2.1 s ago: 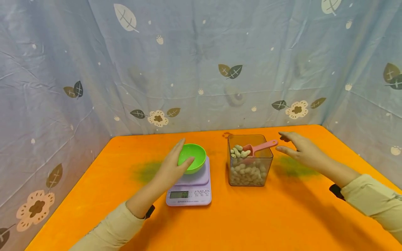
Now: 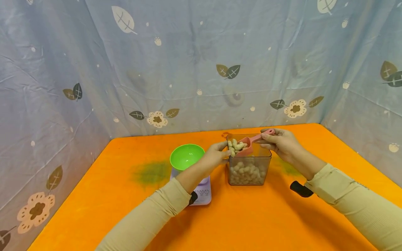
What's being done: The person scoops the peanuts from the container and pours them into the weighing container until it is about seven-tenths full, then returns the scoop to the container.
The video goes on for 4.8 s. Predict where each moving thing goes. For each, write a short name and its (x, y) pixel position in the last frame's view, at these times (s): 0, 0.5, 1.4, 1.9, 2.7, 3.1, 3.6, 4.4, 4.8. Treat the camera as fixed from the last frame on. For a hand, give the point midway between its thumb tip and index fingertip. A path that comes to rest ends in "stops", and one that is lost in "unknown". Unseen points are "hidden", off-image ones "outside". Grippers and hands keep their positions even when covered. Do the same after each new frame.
pink plastic scoop: (249, 142) (246, 143) (257, 140) (258, 137) (240, 131) (230, 133) (220, 137) (215, 137) (235, 129)
left hand: (231, 146) (232, 146) (231, 145) (227, 146) (179, 142) (170, 155) (173, 159) (173, 160) (169, 157)
right hand: (262, 134) (260, 133) (275, 133) (280, 129) (259, 123) (248, 124) (235, 127) (226, 128) (252, 118)

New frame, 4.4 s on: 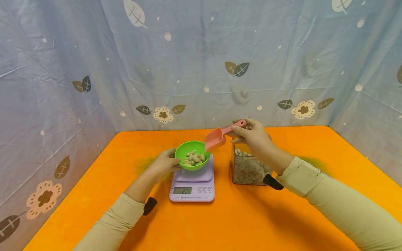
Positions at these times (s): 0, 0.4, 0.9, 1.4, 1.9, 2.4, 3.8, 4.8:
pink plastic scoop: (221, 135) (243, 127) (268, 128) (271, 136) (266, 142) (259, 145) (254, 145) (259, 141)
left hand: (178, 155) (175, 153) (174, 137) (207, 142) (234, 140) (238, 142) stops
right hand: (234, 125) (260, 116) (286, 116) (279, 123) (265, 132) (255, 136) (260, 135) (275, 131)

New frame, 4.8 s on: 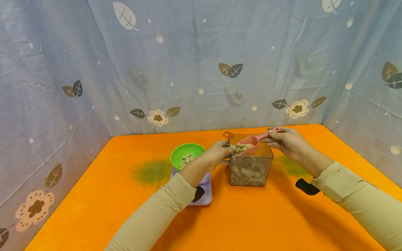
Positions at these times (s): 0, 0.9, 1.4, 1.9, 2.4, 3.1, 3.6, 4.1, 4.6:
pink plastic scoop: (254, 142) (265, 131) (258, 127) (244, 127) (227, 131) (208, 139) (218, 132) (245, 126) (261, 138)
left hand: (234, 144) (229, 142) (211, 140) (186, 138) (171, 146) (174, 156) (173, 156) (170, 144) (200, 143)
right hand: (269, 132) (286, 122) (278, 118) (262, 118) (243, 121) (218, 126) (230, 119) (262, 113) (268, 124)

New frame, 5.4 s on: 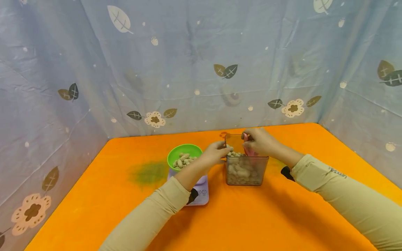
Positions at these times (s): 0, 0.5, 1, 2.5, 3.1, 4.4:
pink plastic scoop: (249, 146) (249, 146) (249, 143) (255, 131) (251, 143) (255, 138)
left hand: (231, 144) (231, 145) (230, 145) (227, 146) (231, 146) (210, 144)
right hand: (246, 143) (247, 139) (256, 131) (274, 121) (252, 135) (273, 128)

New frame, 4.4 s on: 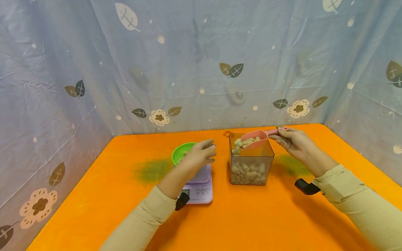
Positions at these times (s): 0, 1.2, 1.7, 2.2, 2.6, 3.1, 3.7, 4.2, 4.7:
pink plastic scoop: (261, 137) (225, 133) (213, 132) (245, 122) (258, 139) (253, 144) (249, 143) (254, 138) (258, 132)
left hand: (215, 143) (173, 154) (175, 157) (171, 147) (185, 139) (224, 148) (235, 148) (236, 148) (217, 144)
right hand: (279, 128) (240, 123) (223, 122) (263, 109) (264, 127) (259, 134) (260, 132) (272, 128) (279, 122)

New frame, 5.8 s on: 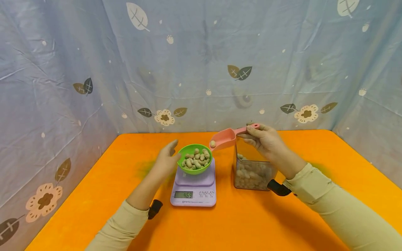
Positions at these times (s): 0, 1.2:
pink plastic scoop: (231, 136) (264, 133)
left hand: (180, 147) (174, 155)
right hand: (247, 126) (283, 125)

